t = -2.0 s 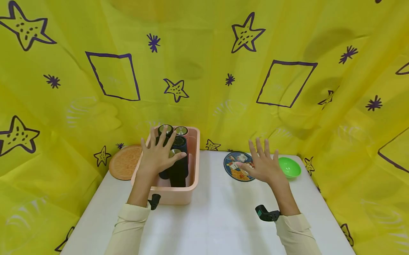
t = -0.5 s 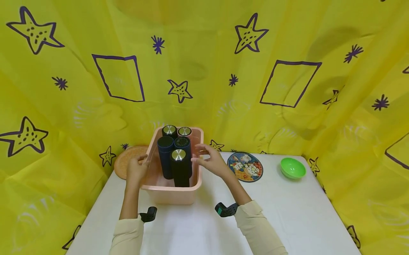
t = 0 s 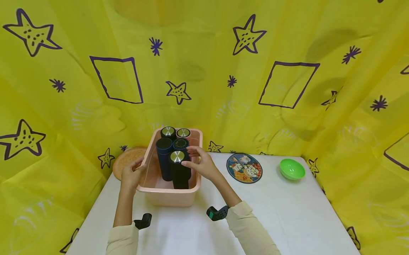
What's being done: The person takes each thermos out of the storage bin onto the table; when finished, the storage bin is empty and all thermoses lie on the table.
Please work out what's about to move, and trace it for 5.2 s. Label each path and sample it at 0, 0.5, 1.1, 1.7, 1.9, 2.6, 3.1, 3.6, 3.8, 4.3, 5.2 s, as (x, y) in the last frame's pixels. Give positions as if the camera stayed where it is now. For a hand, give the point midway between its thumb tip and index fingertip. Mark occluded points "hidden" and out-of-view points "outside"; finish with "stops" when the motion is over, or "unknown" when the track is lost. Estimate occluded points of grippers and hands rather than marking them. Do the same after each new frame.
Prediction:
black thermos with silver top: (180, 171) (180, 171) (180, 171) (180, 171) (180, 171) (180, 171) (181, 172) (180, 172) (180, 172) (180, 169) (190, 152)
right hand: (187, 155) (186, 159) (182, 158) (181, 159) (180, 159) (181, 161) (180, 163) (179, 164) (179, 164) (180, 159) (189, 137)

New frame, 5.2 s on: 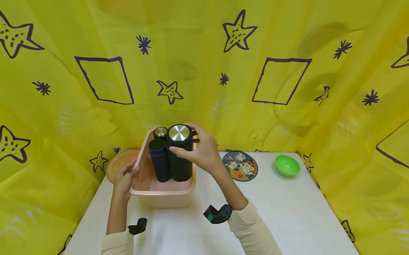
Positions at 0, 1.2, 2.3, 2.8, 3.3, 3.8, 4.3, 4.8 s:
black thermos with silver top: (181, 154) (217, 156) (216, 167) stops
right hand: (181, 138) (220, 142) (220, 154) stops

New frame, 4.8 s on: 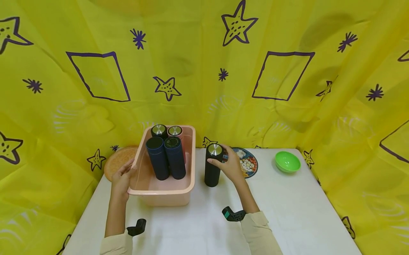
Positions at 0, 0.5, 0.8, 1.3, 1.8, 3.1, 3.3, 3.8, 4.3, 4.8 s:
right hand: (217, 152) (217, 150) (217, 148) (213, 139) (203, 133) (180, 144) (180, 144) (178, 144) stops

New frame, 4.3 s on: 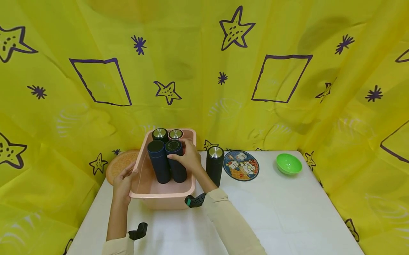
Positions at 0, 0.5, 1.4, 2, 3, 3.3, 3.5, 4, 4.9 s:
blue thermos with glossy black top: (176, 161) (176, 162) (177, 163) (177, 163) (178, 161) (178, 157) (177, 155) (178, 150) (196, 153)
right hand: (176, 147) (177, 148) (177, 150) (177, 150) (177, 147) (177, 143) (176, 140) (178, 133) (197, 134)

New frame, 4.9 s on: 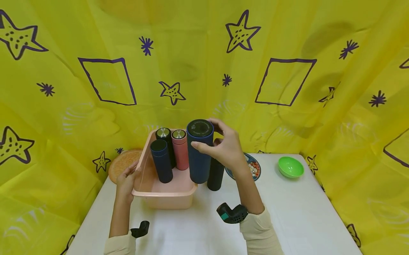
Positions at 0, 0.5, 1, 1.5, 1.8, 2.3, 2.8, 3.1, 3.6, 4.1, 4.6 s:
blue thermos with glossy black top: (200, 152) (218, 160) (234, 166) (238, 168) (236, 169) stops
right hand: (202, 134) (222, 142) (240, 148) (244, 153) (242, 156) (239, 159) (239, 159) (239, 159) (239, 159) (239, 160) (242, 156)

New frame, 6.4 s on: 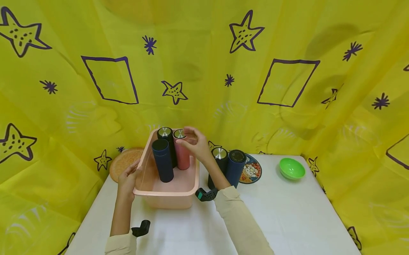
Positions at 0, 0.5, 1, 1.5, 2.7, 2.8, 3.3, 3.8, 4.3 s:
right hand: (184, 136) (175, 147) (171, 148) (167, 150) (163, 150) (163, 150) (164, 151) stops

